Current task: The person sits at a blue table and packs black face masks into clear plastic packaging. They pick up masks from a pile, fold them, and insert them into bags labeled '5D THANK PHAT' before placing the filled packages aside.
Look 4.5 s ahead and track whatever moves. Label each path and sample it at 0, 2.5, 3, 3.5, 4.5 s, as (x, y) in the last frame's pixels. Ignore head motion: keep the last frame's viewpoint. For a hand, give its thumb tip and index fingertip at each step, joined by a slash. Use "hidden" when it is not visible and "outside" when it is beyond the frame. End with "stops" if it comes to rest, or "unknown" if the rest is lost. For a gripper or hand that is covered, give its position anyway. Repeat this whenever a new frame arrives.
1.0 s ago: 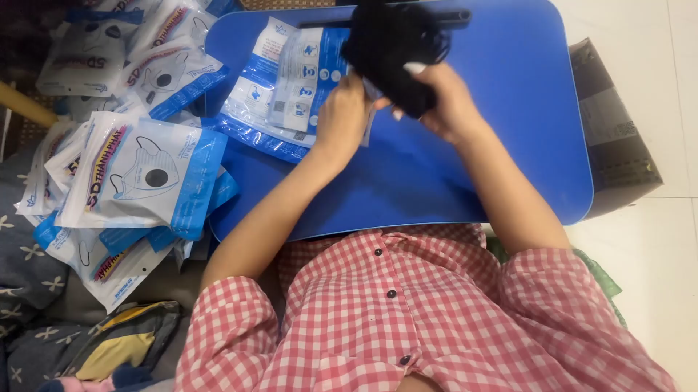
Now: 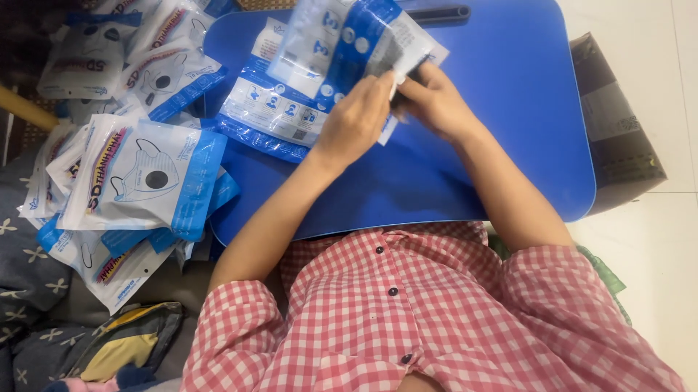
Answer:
blue and white plastic mask bag: (347, 49) hidden hidden (137, 128) (121, 197)
right hand: (393, 74)/(395, 81) (531, 195)/(552, 185) (532, 152)/(554, 136) (562, 114)/(586, 92) (553, 84)/(561, 31)

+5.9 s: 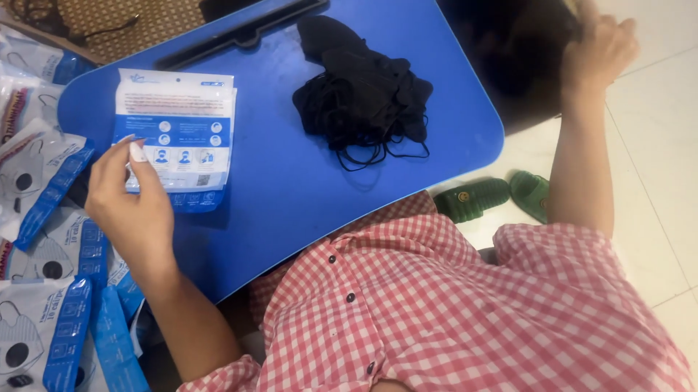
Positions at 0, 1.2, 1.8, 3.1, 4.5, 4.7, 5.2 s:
blue and white plastic mask bag: (177, 135) (173, 139) (191, 129) (243, 183) stops
loose bunch of black masks: (364, 93) (364, 93) (364, 93) (364, 93) (311, 82) (285, 77) (258, 99)
stack of folded black masks: hidden hidden hidden (216, 89) (194, 98) stops
open cardboard box: (515, 54) (533, 98) (500, 100) stops
left hand: (132, 154)/(144, 143) (173, 158)/(101, 136) (143, 137)/(133, 149) (215, 120)/(230, 104) (182, 112)/(204, 122) stops
right hand: (592, 42)/(582, 10) (448, 2)/(439, 2) (244, 81)/(240, 80) (232, 127)/(209, 98) (306, 44)/(312, 38) (306, 11)/(304, 8) outside

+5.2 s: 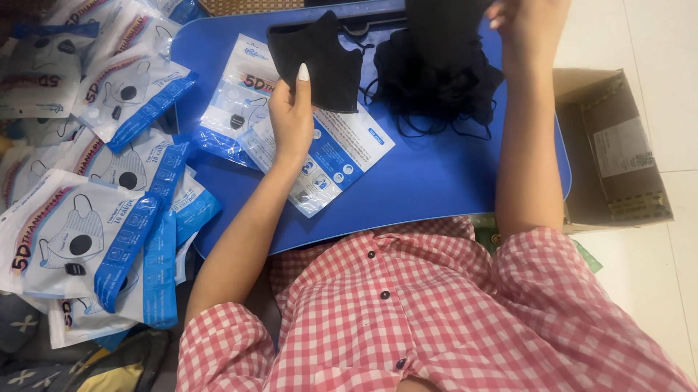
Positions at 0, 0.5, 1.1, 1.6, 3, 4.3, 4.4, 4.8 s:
stack of folded black masks: (317, 62) (318, 64) (322, 74) (319, 59) (308, 66) (345, 73) (346, 75) (278, 61)
left hand: (305, 73)/(311, 92) (308, 73)/(315, 89) (303, 73)/(316, 79) (288, 72)/(300, 63) (300, 74)/(301, 75) (328, 86)/(344, 79) (350, 96)/(352, 85) (280, 72)/(287, 75)
right hand: outside (420, 26)/outside (443, 15)/(445, 24) (343, 118)/(333, 103) outside (360, 58)/(363, 44) (356, 65)/(361, 52) (381, 37)/(390, 38)

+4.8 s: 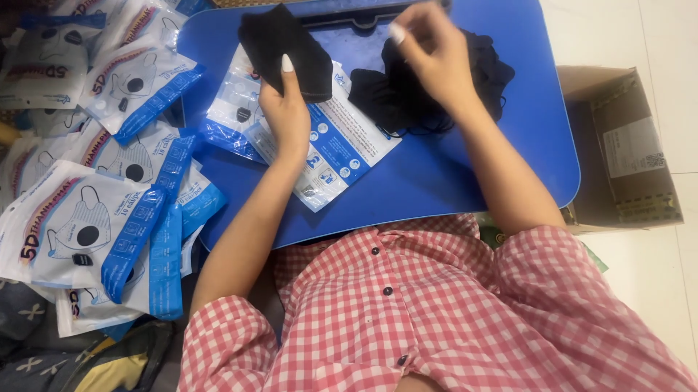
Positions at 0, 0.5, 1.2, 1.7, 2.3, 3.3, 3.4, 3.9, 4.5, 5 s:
stack of folded black masks: (286, 52) (293, 54) (332, 64) (321, 68) (313, 67) (312, 67) (313, 67) (318, 62) (342, 75) (324, 71)
left hand: (288, 64)/(294, 67) (291, 63)/(299, 68) (331, 72)/(334, 68) (322, 75)/(323, 69) (313, 69)/(310, 66) (312, 70)/(307, 70) (312, 70)/(308, 69) (292, 64)/(304, 65) (342, 84)/(343, 76) (328, 76)/(324, 72)
right hand: (392, 29)/(401, 30) (377, 65)/(395, 65) (377, 44)/(394, 40) (414, 18)/(408, 2) (445, 64)/(458, 39) outside/(507, 18) outside/(505, 17) (366, 86)/(349, 82) (390, 41)/(382, 31) (432, 57)/(452, 41)

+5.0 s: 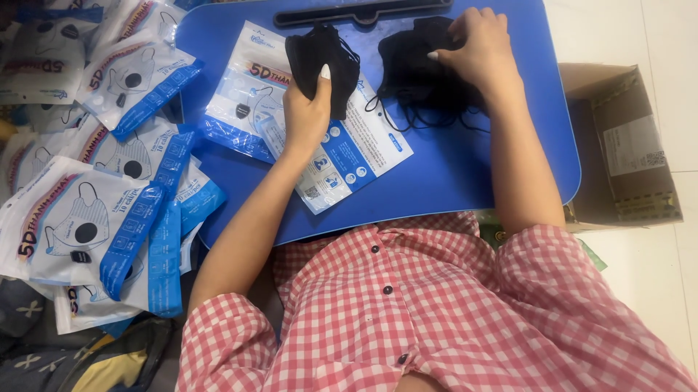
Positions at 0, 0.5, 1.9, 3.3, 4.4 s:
stack of folded black masks: (324, 68) (317, 68) (317, 61) (348, 73) (326, 68)
left hand: (328, 72)/(325, 68) (317, 67)/(309, 68) (321, 69)/(324, 69) (350, 88)/(350, 86) (311, 61)/(317, 77)
right hand: (433, 53)/(454, 37) outside/(494, 6) (425, 61)/(452, 36) (377, 59)/(362, 33) (406, 37)/(394, 27)

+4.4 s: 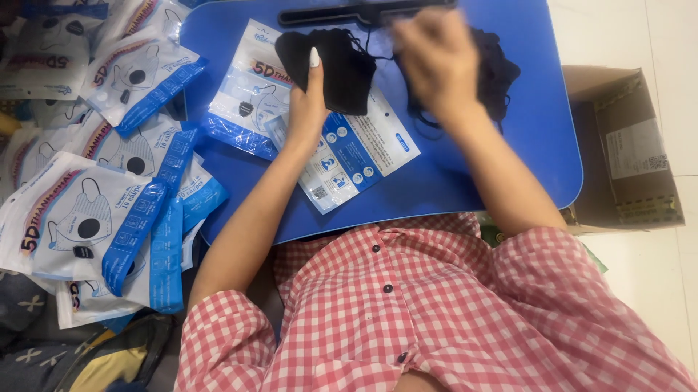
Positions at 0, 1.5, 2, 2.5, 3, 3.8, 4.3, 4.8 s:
stack of folded black masks: (329, 68) (317, 61) (328, 63) (352, 68) (335, 69) stops
left hand: (314, 61)/(320, 77) (323, 64)/(326, 69) (316, 59)/(336, 68) (357, 89)/(358, 76) (341, 79)/(341, 73) stops
right hand: (410, 38)/(398, 28) (446, 47)/(462, 35) (361, 83)/(374, 73) (363, 80)/(360, 39) (429, 34)/(443, 13) (427, 53)/(442, 38) unknown

